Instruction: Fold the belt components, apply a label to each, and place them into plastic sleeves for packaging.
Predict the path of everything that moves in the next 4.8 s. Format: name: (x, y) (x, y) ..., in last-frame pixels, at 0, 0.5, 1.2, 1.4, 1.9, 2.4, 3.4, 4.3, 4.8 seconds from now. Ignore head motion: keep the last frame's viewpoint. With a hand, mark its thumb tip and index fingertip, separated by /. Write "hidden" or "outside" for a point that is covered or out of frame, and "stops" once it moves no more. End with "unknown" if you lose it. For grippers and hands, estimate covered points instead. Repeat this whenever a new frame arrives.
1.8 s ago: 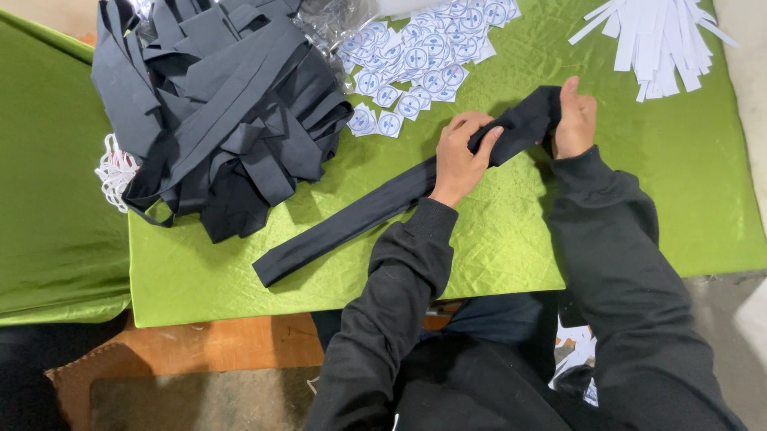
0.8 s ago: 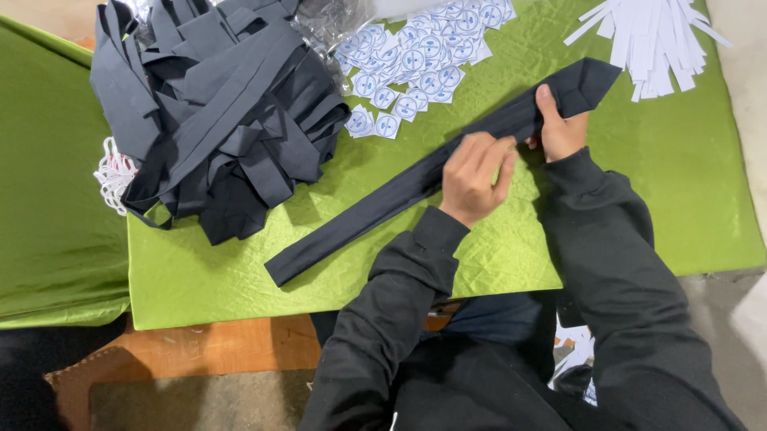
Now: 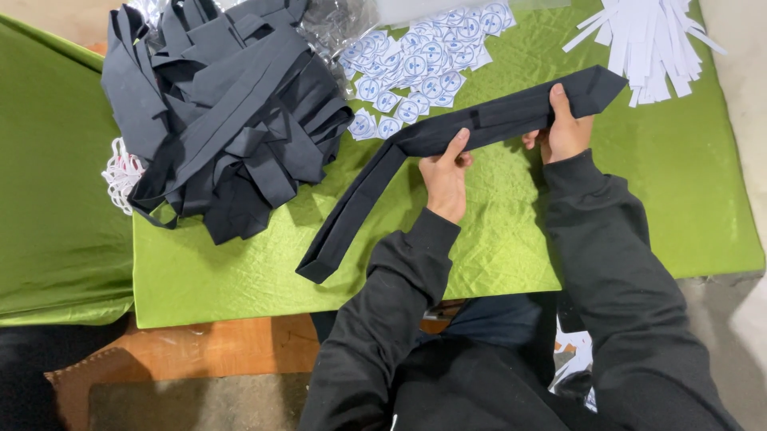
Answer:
dark grey necktie-shaped fabric strip: (437, 134) (439, 132) (437, 147) (436, 143) (445, 150) (478, 138) (521, 124) (534, 127) (548, 114)
left hand: (467, 134)/(460, 140) (491, 147)/(484, 129) (497, 133)/(481, 107) (480, 130)/(467, 108) (494, 142)/(476, 112) (463, 131)/(451, 112) (469, 133)/(460, 119) (479, 136)/(473, 119) (461, 131)/(461, 117)
right hand: (553, 86)/(554, 92) (539, 93)/(534, 96) (516, 99)/(517, 101) (517, 103)/(524, 103) (492, 123)/(491, 128) (518, 109)/(516, 103) (493, 123)/(504, 105) (481, 130)/(480, 148) (497, 122)/(500, 109)

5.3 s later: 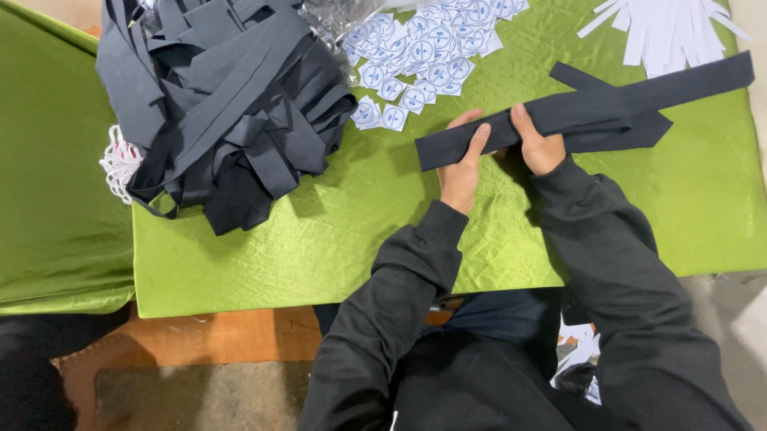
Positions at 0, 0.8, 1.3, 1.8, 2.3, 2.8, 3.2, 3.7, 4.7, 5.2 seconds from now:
dark grey necktie-shaped fabric strip: (581, 113) (599, 117) (611, 123) (539, 107) (438, 151) (425, 159) (429, 158) (425, 161) (389, 175) (391, 176)
left hand: (486, 125)/(477, 109) (468, 125)/(473, 121) (484, 129)/(492, 129) (407, 164)/(410, 155) (236, 240)/(233, 234) (222, 243)/(224, 238) (225, 241)/(223, 236) (227, 241)/(223, 236) (478, 151)/(470, 124) (480, 150)/(482, 135)
right hand: (509, 108)/(513, 105) (510, 105)/(510, 107) (501, 114)/(503, 129) (554, 78)/(539, 76) (586, 67)/(567, 71) (571, 80)/(590, 55) (585, 72)/(604, 49) (576, 82)/(604, 42) (537, 103)/(526, 97) (550, 99)/(533, 95)

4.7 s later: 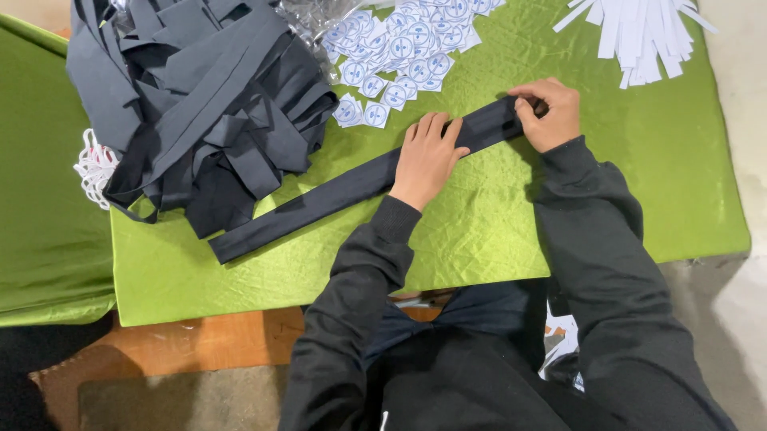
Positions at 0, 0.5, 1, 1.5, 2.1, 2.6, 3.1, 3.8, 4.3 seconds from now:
left hand: (465, 149)/(457, 122) (468, 147)/(469, 132) (471, 149)/(477, 129) (501, 179)/(487, 130) (502, 176)/(487, 126) (501, 175)/(488, 126) (502, 174)/(491, 123) (496, 169)/(485, 126) (390, 213)/(363, 176)
right hand: (522, 99)/(511, 94) (534, 95)/(517, 91) (537, 89)/(524, 89) (482, 123)/(477, 93) (498, 110)/(493, 82) (516, 98)/(527, 71) (514, 98)/(527, 74) (514, 98)/(526, 75) (511, 97)/(522, 78)

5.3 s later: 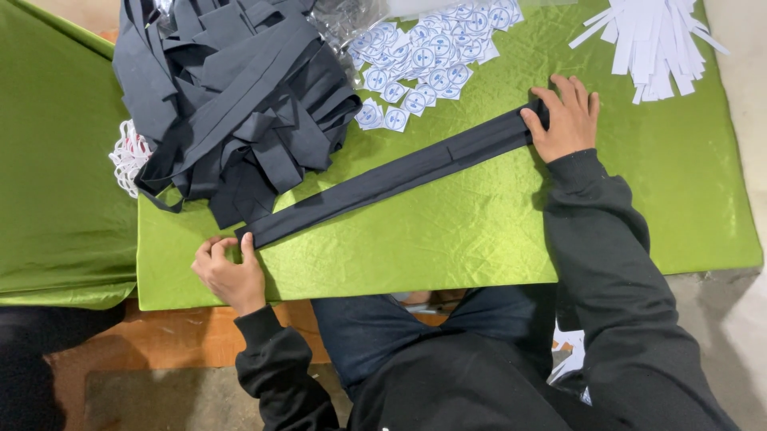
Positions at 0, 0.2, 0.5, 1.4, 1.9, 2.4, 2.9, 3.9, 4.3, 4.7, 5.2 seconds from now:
dark grey necktie-shaped fabric strip: (401, 174) (402, 173) (402, 171) (452, 143) (475, 141) (494, 132) (492, 131) (468, 162) (476, 146) (481, 140) (479, 166)
left hand: (246, 236)/(237, 245) (241, 237)/(237, 245) (247, 236)/(218, 234) (386, 216)/(375, 186) (396, 212)/(409, 181) (394, 180)/(416, 165) (415, 177)/(429, 158) (392, 211)/(396, 185) (462, 179)/(441, 136) (483, 133)/(482, 118) (465, 117)/(461, 108)
right hand: (526, 109)/(535, 92) (528, 109)/(535, 91) (496, 126)/(493, 113) (501, 118)/(502, 116) (552, 114)/(558, 115) (440, 188)/(436, 158) (440, 179)/(439, 156) (527, 127)/(531, 113) (490, 84)/(499, 60) (488, 97)/(489, 76) (477, 109)/(489, 107)

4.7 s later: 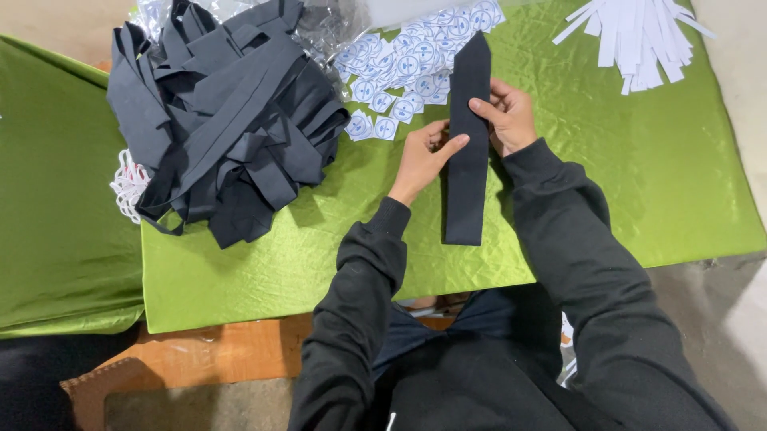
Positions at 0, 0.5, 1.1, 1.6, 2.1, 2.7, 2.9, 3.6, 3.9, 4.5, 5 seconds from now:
dark grey necktie-shaped fabric strip: (467, 144) (468, 169) (454, 174) (458, 184) (459, 186) (458, 189) (457, 183) (465, 163) (459, 148) (449, 136) (470, 140)
left hand: (466, 138)/(466, 122) (449, 122)/(445, 113) (448, 119)/(453, 117) (454, 129)/(456, 127) (456, 132)/(460, 128) (456, 134)/(460, 128) (452, 131)/(455, 125) (456, 136)/(456, 128) (446, 127)/(450, 116) (438, 119)/(435, 105) (495, 167)/(485, 154)
right hand: (471, 101)/(471, 80) (463, 112)/(475, 109) (444, 122)/(458, 126) (444, 120)/(463, 127) (476, 88)/(471, 95) (445, 115)/(463, 123) (482, 82)/(470, 87) (464, 103)/(469, 118) (441, 125)/(456, 120) (452, 113)/(455, 133) (479, 91)/(478, 121)

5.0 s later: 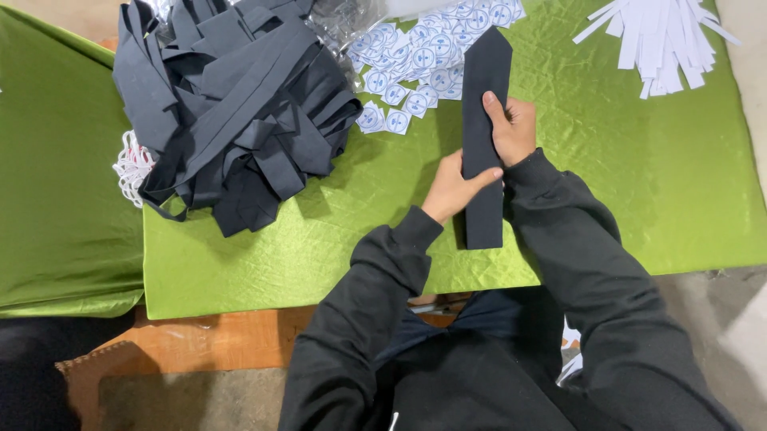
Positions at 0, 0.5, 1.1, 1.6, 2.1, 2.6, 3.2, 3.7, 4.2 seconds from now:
dark grey necktie-shaped fabric strip: (482, 144) (472, 145) (474, 154) (476, 152) (479, 167) stops
white label with blue round logo: (397, 121) (397, 121) (397, 121) (397, 121) (397, 121) (392, 118) (469, 115) (470, 110) (471, 102)
left hand: (506, 172)/(496, 158) (492, 294)/(504, 295) (484, 163)/(466, 130) (478, 311)/(489, 302) (393, 132)/(376, 114) (385, 114)/(381, 120) (455, 127)/(455, 122) (452, 133)/(455, 135) (453, 136)/(456, 138)
right hand: (492, 93)/(489, 123) (482, 95)/(482, 124) (467, 106)/(471, 122) (474, 98)/(476, 112) (483, 121)/(499, 125) (498, 108)/(509, 61) (471, 111)/(475, 114) (475, 110)/(480, 95) (468, 115)/(477, 101)

